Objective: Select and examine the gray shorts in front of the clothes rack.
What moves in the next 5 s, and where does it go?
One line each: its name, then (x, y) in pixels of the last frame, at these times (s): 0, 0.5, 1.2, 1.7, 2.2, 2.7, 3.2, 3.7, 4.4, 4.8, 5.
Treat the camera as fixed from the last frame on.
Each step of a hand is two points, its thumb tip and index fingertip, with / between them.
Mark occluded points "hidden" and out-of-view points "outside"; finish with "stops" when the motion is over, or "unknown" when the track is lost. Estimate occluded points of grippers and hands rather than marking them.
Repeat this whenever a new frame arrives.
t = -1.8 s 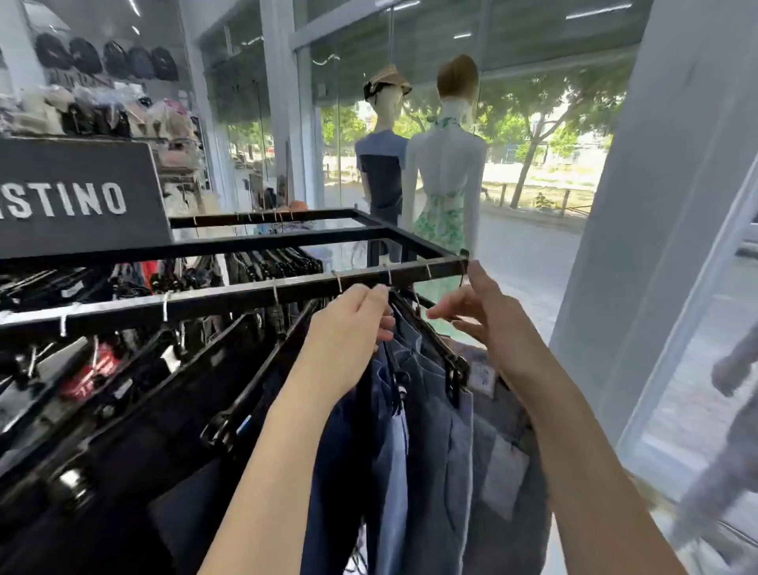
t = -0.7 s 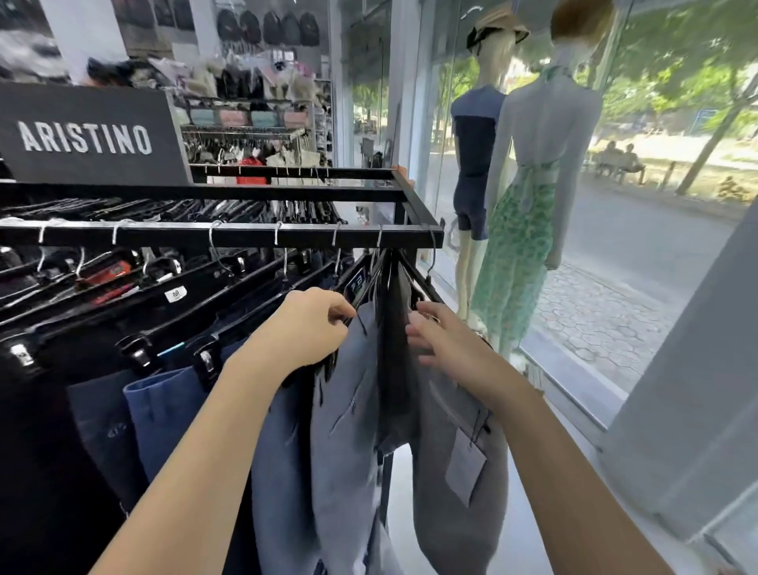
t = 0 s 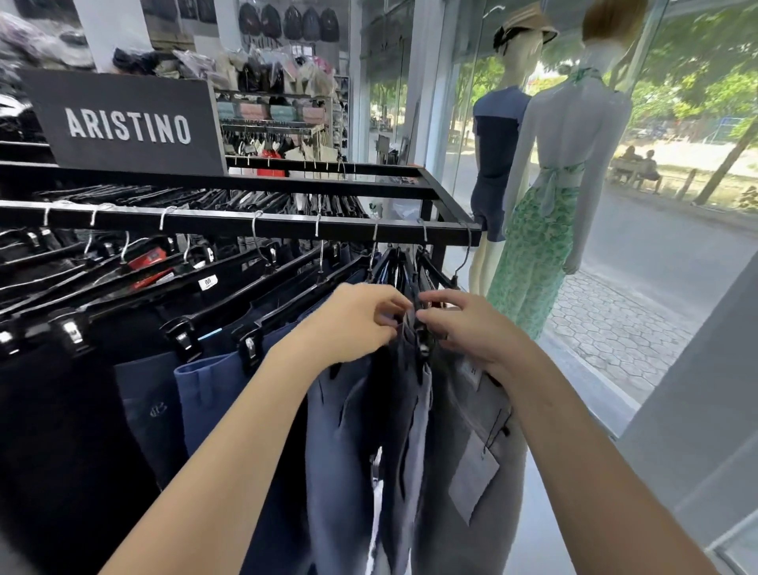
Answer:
taupe gray shorts with paper tag on hanger: (471, 468) (443, 475) (443, 475) (443, 475) (443, 475) (443, 475) (443, 475) (443, 475) (666, 508) (564, 466) (523, 467)
gray shorts on hanger: (405, 456) (423, 438) (399, 425) (387, 458) (423, 508) (563, 571) outside outside (373, 501) (399, 448) (396, 448)
slate blue shorts on hanger: (340, 451) (299, 442) (333, 428) (316, 446) (453, 512) stops
left hand: (387, 329)/(409, 308) (341, 311)/(371, 301) (336, 307)/(363, 282) (333, 311)/(356, 291) (362, 362)/(386, 343) (444, 381)/(429, 360) (415, 442)/(424, 446) (309, 446)/(308, 464) (357, 337)/(339, 357) (373, 291)/(377, 295) (377, 302)/(385, 304)
right hand: (417, 316)/(413, 299) (464, 315)/(430, 305) (410, 275)/(399, 283) (398, 326)/(393, 329) (424, 352)/(423, 357) (549, 434)/(531, 439) (524, 456)/(514, 471) (483, 414)/(469, 383) (499, 299)/(482, 296) (471, 307)/(456, 307) (463, 307)/(455, 297)

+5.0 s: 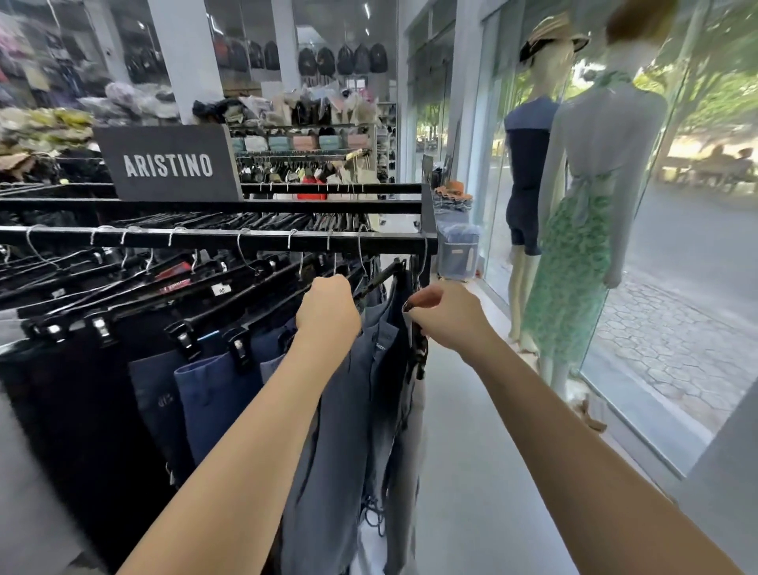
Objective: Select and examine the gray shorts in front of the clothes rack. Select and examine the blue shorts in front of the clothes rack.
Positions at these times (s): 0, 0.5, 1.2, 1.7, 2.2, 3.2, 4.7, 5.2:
taupe gray shorts with paper tag on hanger: (409, 451) (402, 460) (382, 496) (385, 476) (472, 450) (480, 541) stops
gray shorts on hanger: (343, 439) (333, 436) (375, 472) (378, 481) (395, 476) (330, 430) (195, 429) (195, 429)
slate blue shorts on hanger: (272, 373) (272, 373) (272, 373) (272, 373) (272, 373) (288, 437) (319, 446) (302, 437)
deep blue shorts on hanger: (219, 403) (219, 403) (219, 403) (219, 403) (219, 403) (219, 403) (136, 435) (144, 421)
left hand: (336, 305)/(337, 306) (367, 311)/(361, 307) (379, 311)/(373, 293) (362, 313)/(370, 298) (361, 312)/(366, 296) (303, 319)/(316, 298) (286, 325)/(307, 307) (312, 325)/(327, 312)
right hand: (414, 310)/(410, 301) (406, 318)/(411, 306) (378, 324)/(392, 310) (365, 326)/(380, 305) (452, 326)/(436, 315) (396, 318)/(384, 312) (378, 316)/(365, 302) (358, 304)/(353, 305)

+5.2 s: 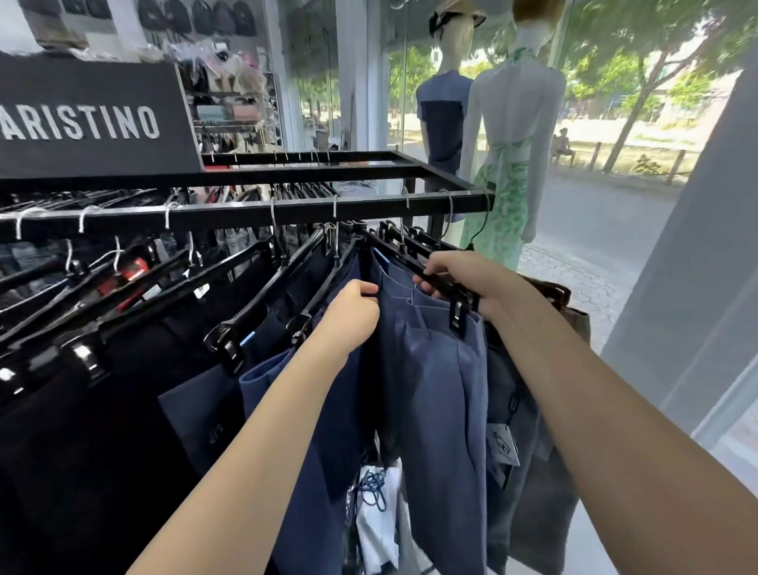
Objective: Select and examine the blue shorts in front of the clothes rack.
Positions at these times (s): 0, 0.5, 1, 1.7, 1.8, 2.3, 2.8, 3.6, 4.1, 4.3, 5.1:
slate blue shorts on hanger: (436, 421) (415, 412) (501, 448) (545, 497) (531, 508) (459, 530) (460, 464) (423, 421) (417, 404) (422, 410) (387, 297)
deep blue shorts on hanger: (320, 451) (685, 383) (685, 383) (685, 383) (685, 383) (685, 383) (685, 383) (685, 383) (358, 425) (339, 439) (377, 447)
left hand: (368, 305)/(378, 289) (356, 315)/(382, 293) (384, 344)/(369, 276) (407, 415)/(362, 431) (405, 427)/(361, 461) (363, 409)/(336, 475) (386, 318)/(388, 355) (429, 287)/(410, 298) (334, 307)/(329, 278) (337, 303)/(337, 289) (324, 305)/(351, 315)
right hand: (429, 272)/(421, 274) (412, 296)/(407, 297) (463, 344)/(463, 348) (509, 377)/(502, 394) (489, 377)/(479, 393) (419, 325)/(393, 315) (407, 338)/(370, 279) (382, 273)/(380, 265) (407, 291)/(390, 257) (410, 294)/(395, 257) (369, 294)/(372, 291)

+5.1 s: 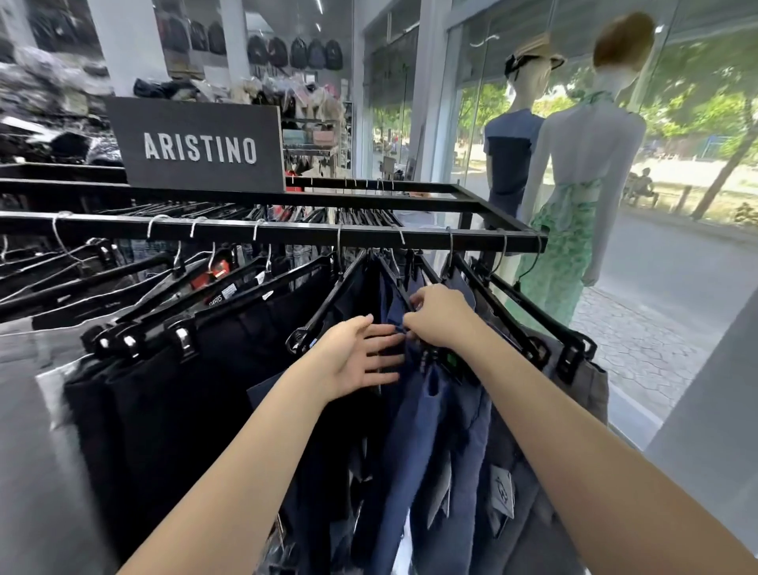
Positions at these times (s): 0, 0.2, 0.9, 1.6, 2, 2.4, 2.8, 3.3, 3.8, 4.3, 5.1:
deep blue shorts on hanger: (403, 451) (428, 445) (422, 452) (383, 459) (387, 461) (415, 496) (515, 553) (560, 541) outside (399, 541) (395, 447)
left hand: (372, 321)/(395, 333) (360, 341)/(374, 334) (375, 346)/(388, 338) (378, 320)/(392, 315) (352, 338)/(376, 334) (327, 390)/(342, 352) (356, 398)/(356, 350) (317, 422)/(308, 419) (221, 448)/(206, 466) (270, 367)/(248, 390) (379, 297)/(368, 306)
right hand: (413, 317)/(417, 314) (427, 313)/(422, 297) (411, 319)/(415, 306) (380, 302)/(389, 292) (371, 324)/(384, 330) (413, 380)/(400, 381) (446, 426)/(409, 415) (461, 429)/(415, 417) (417, 386)/(395, 355) (387, 359)/(364, 323) (383, 292)/(377, 268)

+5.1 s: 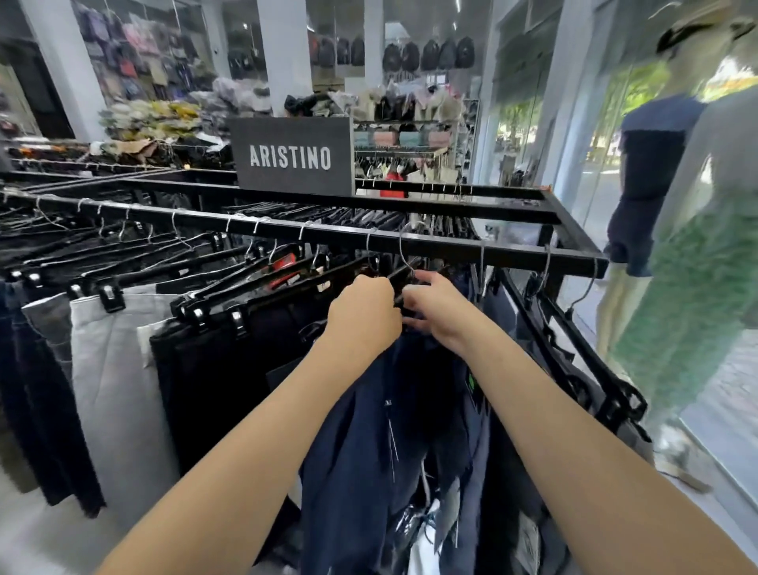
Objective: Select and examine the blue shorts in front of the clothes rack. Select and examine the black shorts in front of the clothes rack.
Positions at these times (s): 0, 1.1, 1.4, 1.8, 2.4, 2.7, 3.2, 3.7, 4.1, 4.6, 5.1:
deep blue shorts on hanger: (361, 451) (390, 457) (408, 443) (417, 456) (356, 472) stops
dark navy shorts with small logo on hanger: hidden (328, 439) (330, 413) (328, 414) (355, 433) (367, 431) (369, 433) (366, 460) stops
black shorts on hanger: (249, 379) (249, 379) (249, 379) (249, 379) (249, 379) (259, 392) (274, 401) (278, 418) (287, 422) stops
left hand: (394, 304)/(381, 310) (375, 313)/(390, 314) (330, 329)/(339, 313) (331, 327)/(341, 320) (370, 339)/(372, 321) (302, 278)/(313, 276) (296, 306)/(310, 295) (324, 301)/(338, 309) (294, 318)/(311, 307) (296, 321)/(311, 314) (310, 312)/(324, 304)
right hand: (403, 299)/(409, 274) (410, 311)/(401, 315) (425, 315)/(411, 317) (441, 316)/(424, 324) (370, 296)/(374, 304) (379, 306)/(379, 299) (387, 308)/(384, 299) (324, 281)/(336, 272) (349, 297)/(339, 294) (342, 298)/(333, 294) (337, 297)/(334, 297)

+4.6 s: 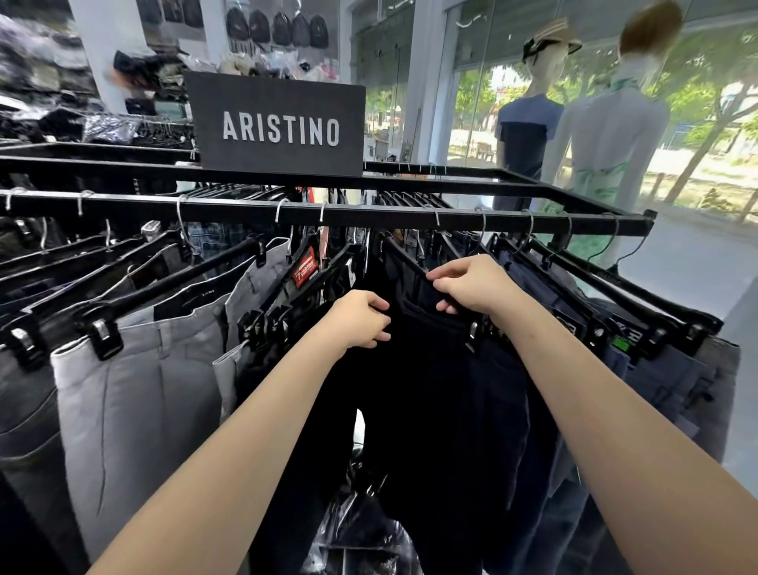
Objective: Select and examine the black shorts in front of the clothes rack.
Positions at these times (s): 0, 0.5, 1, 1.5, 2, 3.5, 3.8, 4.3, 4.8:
black shorts on hanger: (438, 427) (430, 421) (404, 415) (441, 454) (594, 552) (417, 502) (449, 446) (431, 409) (414, 421)
left hand: (381, 318)/(388, 309) (399, 305)/(405, 294) (383, 315)/(401, 296) (393, 355)/(394, 337) (396, 390)/(381, 338) (339, 365)/(323, 369) (362, 311)/(363, 304) (399, 291)/(393, 288) (413, 297)/(402, 294)
right hand: (442, 283)/(427, 281) (430, 284)/(427, 285) (408, 268)/(404, 271) (411, 327)/(408, 325) (462, 424)/(477, 420) (387, 376)/(364, 302) (406, 322)/(396, 272) (405, 273)/(393, 253) (394, 268)/(394, 263)

